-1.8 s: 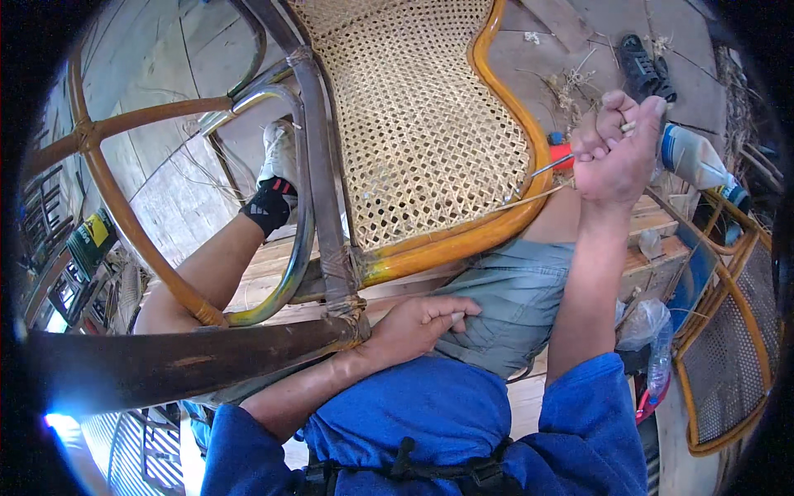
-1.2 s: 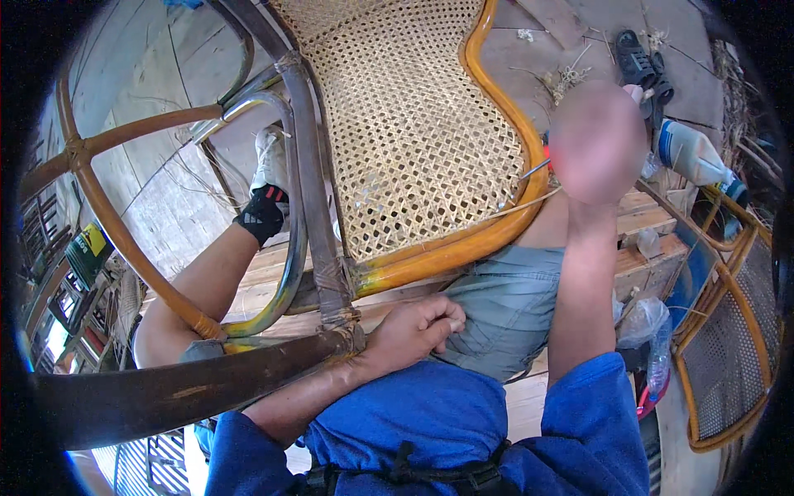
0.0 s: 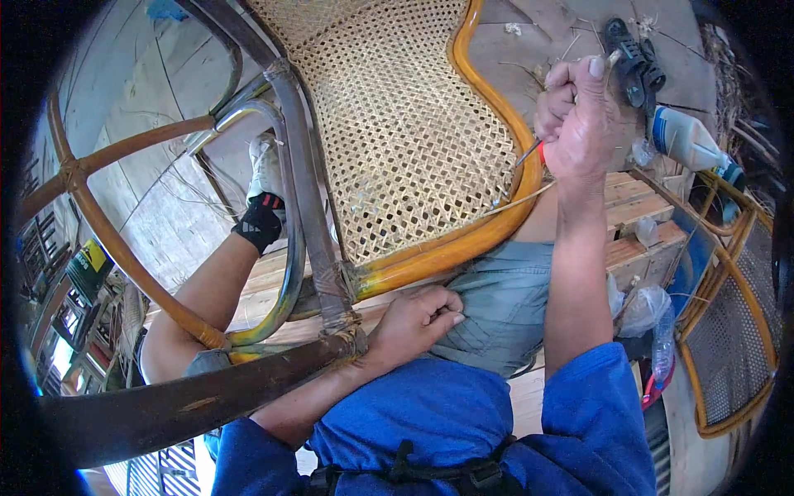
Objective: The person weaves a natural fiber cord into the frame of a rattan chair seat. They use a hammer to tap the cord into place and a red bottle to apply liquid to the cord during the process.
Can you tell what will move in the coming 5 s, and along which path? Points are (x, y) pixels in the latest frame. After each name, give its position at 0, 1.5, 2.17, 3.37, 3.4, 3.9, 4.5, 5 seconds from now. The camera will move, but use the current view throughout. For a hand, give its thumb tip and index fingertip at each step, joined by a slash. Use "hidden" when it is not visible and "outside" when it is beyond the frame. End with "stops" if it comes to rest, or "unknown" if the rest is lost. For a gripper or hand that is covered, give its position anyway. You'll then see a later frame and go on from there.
black-handled scissors: (526, 367) (526, 367) hidden (535, 372) (543, 374) (518, 383) (490, 387) (492, 387)
small wooden peg: hidden hidden (512, 329) hidden hidden (488, 336) (486, 349) (490, 347)
left hand: (459, 319)/(456, 310) (469, 314)/(477, 299) (501, 349)/(505, 331) (477, 333)/(478, 324) (478, 333)/(478, 324) (485, 353)/(488, 340) (478, 344)/(479, 339) (482, 341)/(483, 338)
right hand: (599, 59)/(551, 83) (562, 312)/(567, 304) (530, 324)/(523, 316) (543, 361)/(547, 353) (550, 366)/(555, 356) (511, 376)/(517, 354) (480, 382)/(500, 368) (479, 384)/(499, 367)

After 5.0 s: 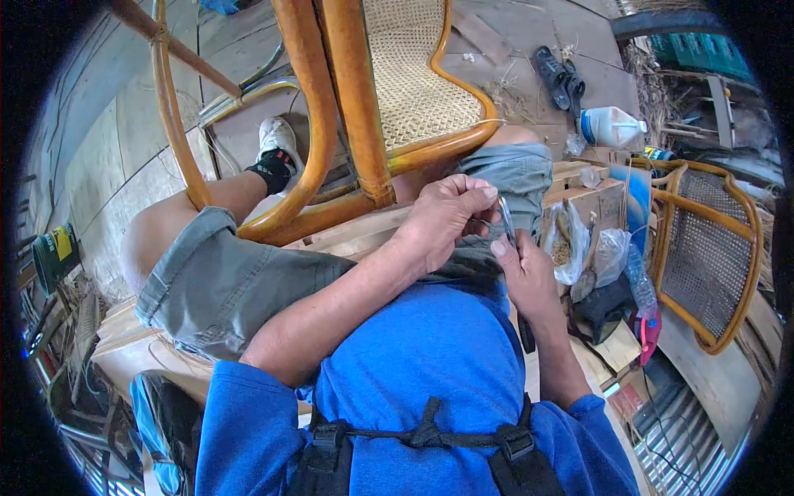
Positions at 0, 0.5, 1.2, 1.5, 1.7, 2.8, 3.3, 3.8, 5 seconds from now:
black-handled scissors: (511, 236) (512, 235) (526, 313) stops
thin rattan cord: (488, 122) (488, 122) (488, 122) (488, 122) (488, 122) (490, 83) (487, 85) (484, 83) (521, 96)
small wooden peg: (498, 197) (499, 197) (518, 214) (508, 181) hidden hidden hidden hidden hidden
left hand: (490, 187)/(489, 194) (494, 187)/(490, 193) (510, 218)/(510, 211) (503, 194)/(501, 179) (507, 157)/(504, 150) (474, 118)/(470, 119) (473, 117)/(470, 119) (472, 115)/(470, 118) (491, 117)/(483, 117)
right hand: (499, 240)/(507, 251) (496, 238)/(506, 246) (528, 232)/(525, 215) (514, 184)/(510, 179) (534, 153)/(530, 152) (483, 120)/(478, 115) (477, 125)/(470, 116) stops

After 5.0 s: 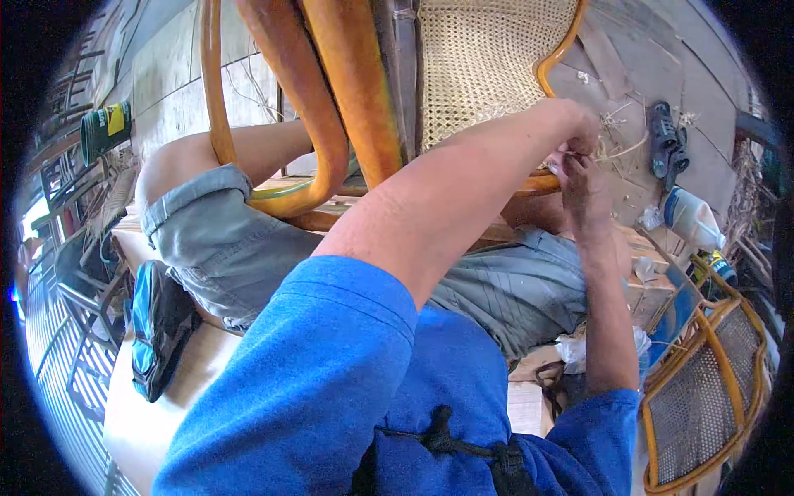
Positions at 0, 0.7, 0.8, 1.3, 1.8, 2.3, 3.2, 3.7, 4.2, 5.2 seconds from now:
hammer with black grip: hidden hidden hidden hidden hidden hidden hidden (612, 281) (592, 243) (595, 238)
left hand: (577, 159)/(569, 154) (575, 161)/(568, 160) (577, 161)/(570, 160) (573, 154)/(568, 154) (573, 161)/(566, 158) (574, 160)/(568, 158) (557, 162)/(558, 156) stops
right hand: (555, 166)/(554, 157) (556, 166)/(554, 157) (556, 165)/(554, 160) (560, 168)/(553, 156) (558, 164)/(554, 159) (608, 211)/(608, 198) (514, 346)/(519, 339) (595, 308)/(598, 286) (586, 257)/(584, 252) (588, 243)/(591, 234)

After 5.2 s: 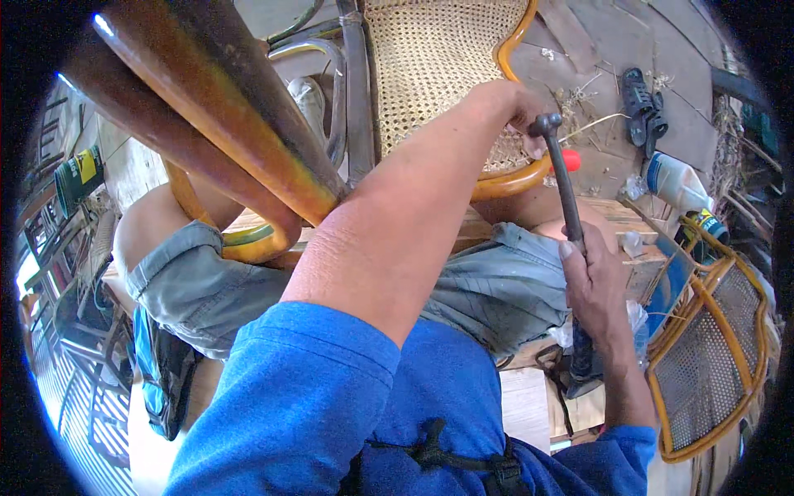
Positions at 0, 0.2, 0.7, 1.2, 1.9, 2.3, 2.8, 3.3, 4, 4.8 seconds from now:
hammer with black grip: (574, 236) (572, 243) (573, 269) (488, 342) hidden hidden hidden (497, 342) (498, 355) hidden
thin rattan cord: (588, 125) (595, 124) (548, 136) (541, 139) (517, 158) (520, 166) (532, 152) (544, 138) (536, 132) (532, 148)
left hand: (529, 156)/(531, 143) (535, 159)/(532, 147) (515, 149)/(506, 145) (514, 154)/(505, 150) (501, 158)/(508, 153) (510, 166)/(507, 162) (516, 163)/(511, 158) (514, 152)/(502, 140) (507, 154)/(497, 142) (535, 127)/(523, 114)
right hand: (567, 243)/(570, 230) (562, 257)/(560, 250) (567, 271)/(557, 269) (494, 370)/(506, 354) (541, 160)/(536, 156) (535, 169)/(536, 168) (598, 133)/(600, 123) (508, 350)/(498, 345) (538, 322)/(540, 316) (604, 340)/(601, 332)

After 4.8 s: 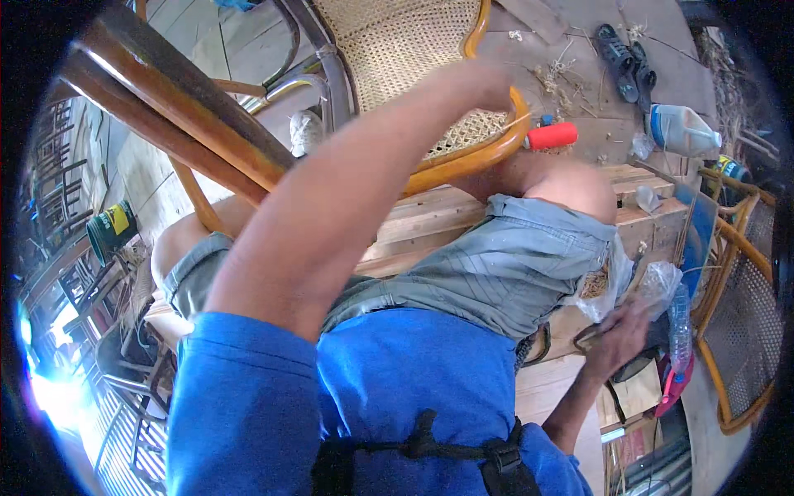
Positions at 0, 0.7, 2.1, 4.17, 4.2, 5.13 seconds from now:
metal awl: (598, 329) (547, 93) hidden hidden hidden hidden
thin rattan cord: (511, 124) hidden hidden (531, 72) (531, 71) (531, 88)
left hand: (506, 103)/(494, 95) (509, 128)/(499, 124) (483, 118)/(478, 121) (493, 121)/(490, 119) (493, 121)/(491, 118) (504, 122)/(506, 119)
right hand: (634, 302)/(630, 296) (609, 25)/(589, 43) (469, 35)/(476, 64) (589, 292)/(590, 288) (590, 293)/(591, 290) (542, 136)/(535, 132)

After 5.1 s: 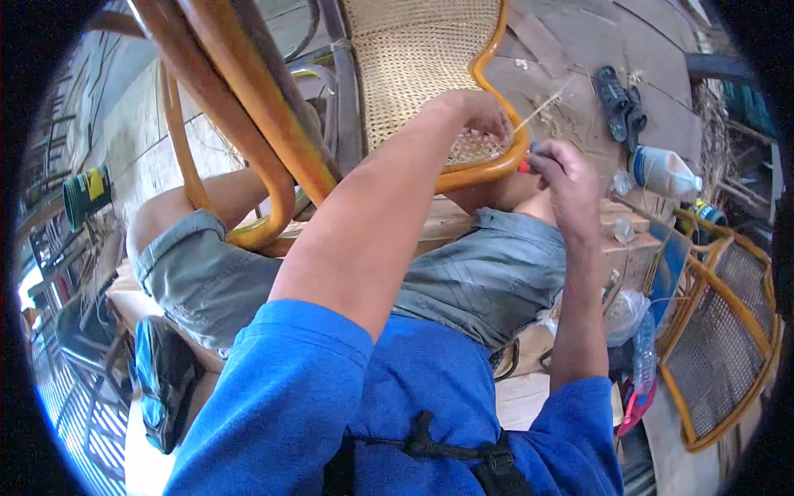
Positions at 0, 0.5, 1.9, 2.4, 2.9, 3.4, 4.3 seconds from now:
thin rattan cord: (533, 114) (548, 114) (542, 100) hidden hidden hidden hidden
left hand: (502, 142)/(503, 140) (516, 139)/(516, 141) (531, 106)/(528, 102) (427, 272)/(432, 263) (423, 261)/(424, 252) (430, 254)/(432, 246) (445, 251)/(446, 243)
right hand: (541, 159)/(535, 155) (509, 153)/(504, 143) (499, 146)/(495, 141) (504, 145)/(503, 141) (502, 149)/(502, 145) (504, 148)/(504, 144) (507, 141)/(509, 135)

